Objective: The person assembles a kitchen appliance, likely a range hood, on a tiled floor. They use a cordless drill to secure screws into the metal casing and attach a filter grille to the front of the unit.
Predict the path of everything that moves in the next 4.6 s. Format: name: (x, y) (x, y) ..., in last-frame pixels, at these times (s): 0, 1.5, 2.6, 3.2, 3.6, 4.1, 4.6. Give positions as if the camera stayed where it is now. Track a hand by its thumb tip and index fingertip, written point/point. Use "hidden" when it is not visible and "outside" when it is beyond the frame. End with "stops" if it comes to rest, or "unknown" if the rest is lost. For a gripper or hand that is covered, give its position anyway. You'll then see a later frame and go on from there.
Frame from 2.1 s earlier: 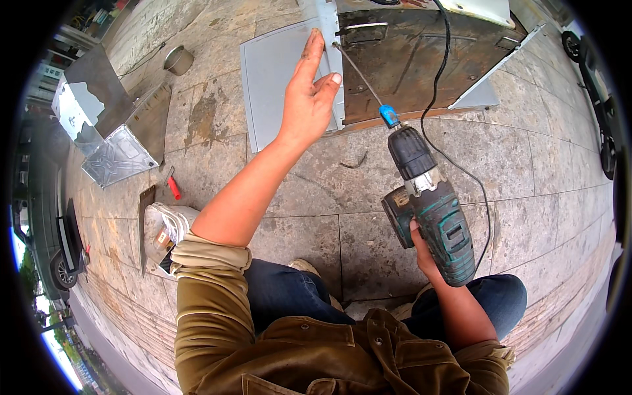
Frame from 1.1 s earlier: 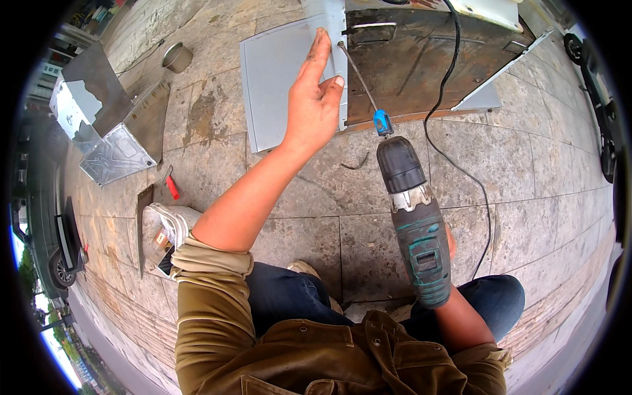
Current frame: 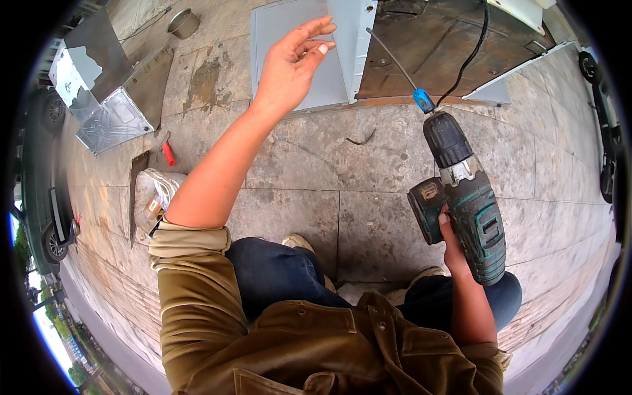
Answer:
teal and black cordless drill: (466, 197) (418, 184) (416, 176) (412, 181) (412, 182) (412, 183) (407, 181)
left hand: (329, 54)/(330, 25) (164, 202)/(162, 191) (161, 195)/(165, 193) (159, 203)/(163, 201) (164, 206)/(166, 207) (169, 202)/(173, 202) (172, 201)/(176, 201)
right hand: (445, 219)/(451, 206) (408, 206)/(410, 211) (408, 199)/(410, 205) (403, 202)/(405, 206) (403, 203)/(404, 204) (402, 203)/(404, 206) (398, 203)/(400, 206)

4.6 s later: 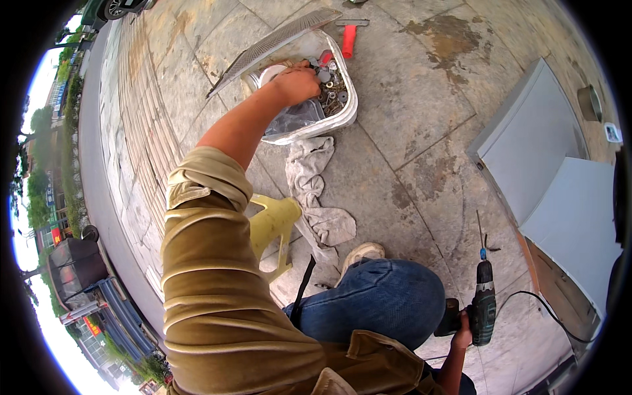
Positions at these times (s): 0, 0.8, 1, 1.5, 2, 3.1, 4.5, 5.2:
teal and black cordless drill: (482, 309) (496, 288) (494, 289) (491, 293) (485, 298) (474, 309) (458, 305) (457, 289)
small metal screw: hidden hidden hidden hidden hidden (511, 217) (524, 236) hidden
left hand: (306, 92)/(308, 96) (315, 86)/(314, 83) (319, 84)/(323, 83) (324, 83)/(325, 80) (322, 81)/(322, 78) (514, 211)/(510, 210) (526, 236)/(523, 237) (527, 221)/(527, 224)
right hand: (464, 313)/(462, 314) (495, 307)/(500, 300) (492, 310)/(499, 299) (487, 316)/(498, 304) (485, 317)/(494, 307) (456, 317)/(463, 311) (451, 317)/(469, 312) (450, 299)/(469, 295)

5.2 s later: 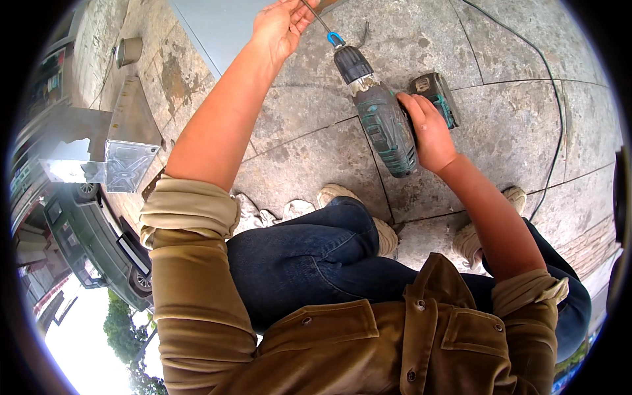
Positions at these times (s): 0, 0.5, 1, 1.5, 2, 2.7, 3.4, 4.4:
teal and black cordless drill: (383, 117) (383, 120) (387, 119) (390, 115) (399, 129) (403, 139) (409, 133) (396, 122)
left hand: outside outside (292, 3)/(286, 3) outside outside outside outside outside
right hand: (408, 126)/(400, 95) (404, 123)/(398, 97) (412, 115)/(403, 95) (413, 115)/(404, 93) (423, 126)/(415, 106) (425, 141)/(421, 116) (433, 131)/(424, 109) (419, 123)/(409, 101)

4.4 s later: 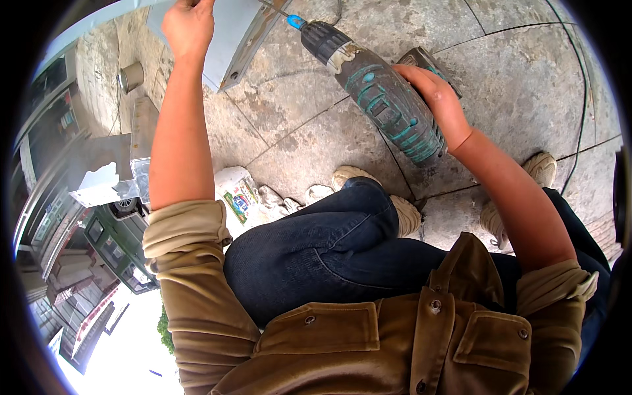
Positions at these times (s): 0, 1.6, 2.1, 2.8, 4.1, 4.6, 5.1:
teal and black cordless drill: (381, 97) (395, 106) (384, 101) (389, 95) (384, 87) (374, 84) (382, 75)
left hand: outside outside outside/(205, 0) (220, 3)/(240, 17) outside/(213, 1) outside outside
right hand: (409, 93)/(391, 70) (379, 145)/(371, 126) (370, 137)/(360, 119) (385, 128)/(364, 105) (380, 119)/(361, 98) (367, 114)/(347, 95) (380, 100)/(356, 83)

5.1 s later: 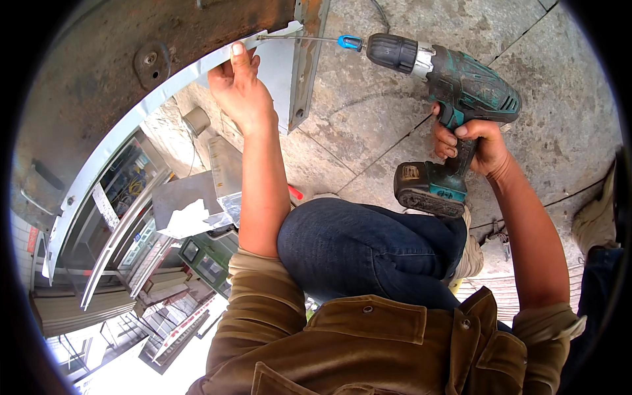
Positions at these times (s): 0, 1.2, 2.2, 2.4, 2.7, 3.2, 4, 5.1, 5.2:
teal and black cordless drill: (459, 97) (465, 95) (475, 90) (475, 83) (468, 78) (469, 57) (323, 216) (275, 207) (275, 213)
left hand: (236, 46)/(234, 48) (231, 69)/(211, 72) (220, 127)/(209, 122) (221, 140)/(211, 132) (231, 179)/(221, 154) (260, 191)/(247, 152) (302, 215)/(309, 195) (266, 193)/(254, 199) (206, 196)/(197, 201)
right hand: (464, 132)/(433, 109) (458, 142)/(439, 116) (458, 141)/(447, 110) (457, 142)/(445, 106) (456, 135)/(444, 103) (465, 110)/(462, 94) (388, 222)/(338, 189) unknown

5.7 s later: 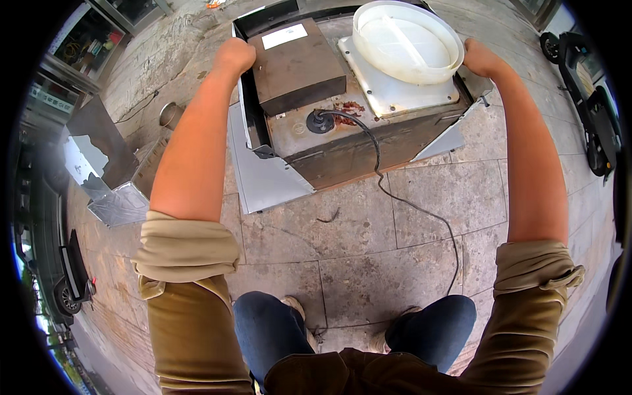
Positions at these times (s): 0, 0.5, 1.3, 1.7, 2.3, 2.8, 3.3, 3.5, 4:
grey metal range hood: (346, 104) (354, 112) (380, 216) (388, 214) (411, 244) (405, 229) (406, 229) (403, 223) (397, 207)
black power cord: (393, 196) (393, 196) (393, 196) (393, 196) (393, 196) (439, 323) (441, 321) (445, 338) (403, 369)
left hand: (251, 44)/(244, 51) (236, 62)/(227, 68) (282, 262)/(269, 261) (313, 316)/(302, 309) (366, 368)/(350, 360) (400, 311)/(402, 307) (410, 327)/(416, 332) (426, 356)/(431, 356) outside
right hand: (461, 54)/(463, 49) (470, 69)/(475, 71) (546, 176)/(549, 145) (510, 224)/(508, 203) (503, 260)/(491, 245) (485, 215)/(477, 197) (459, 116)/(440, 110) (459, 98)/(442, 96) (458, 107)/(446, 115)

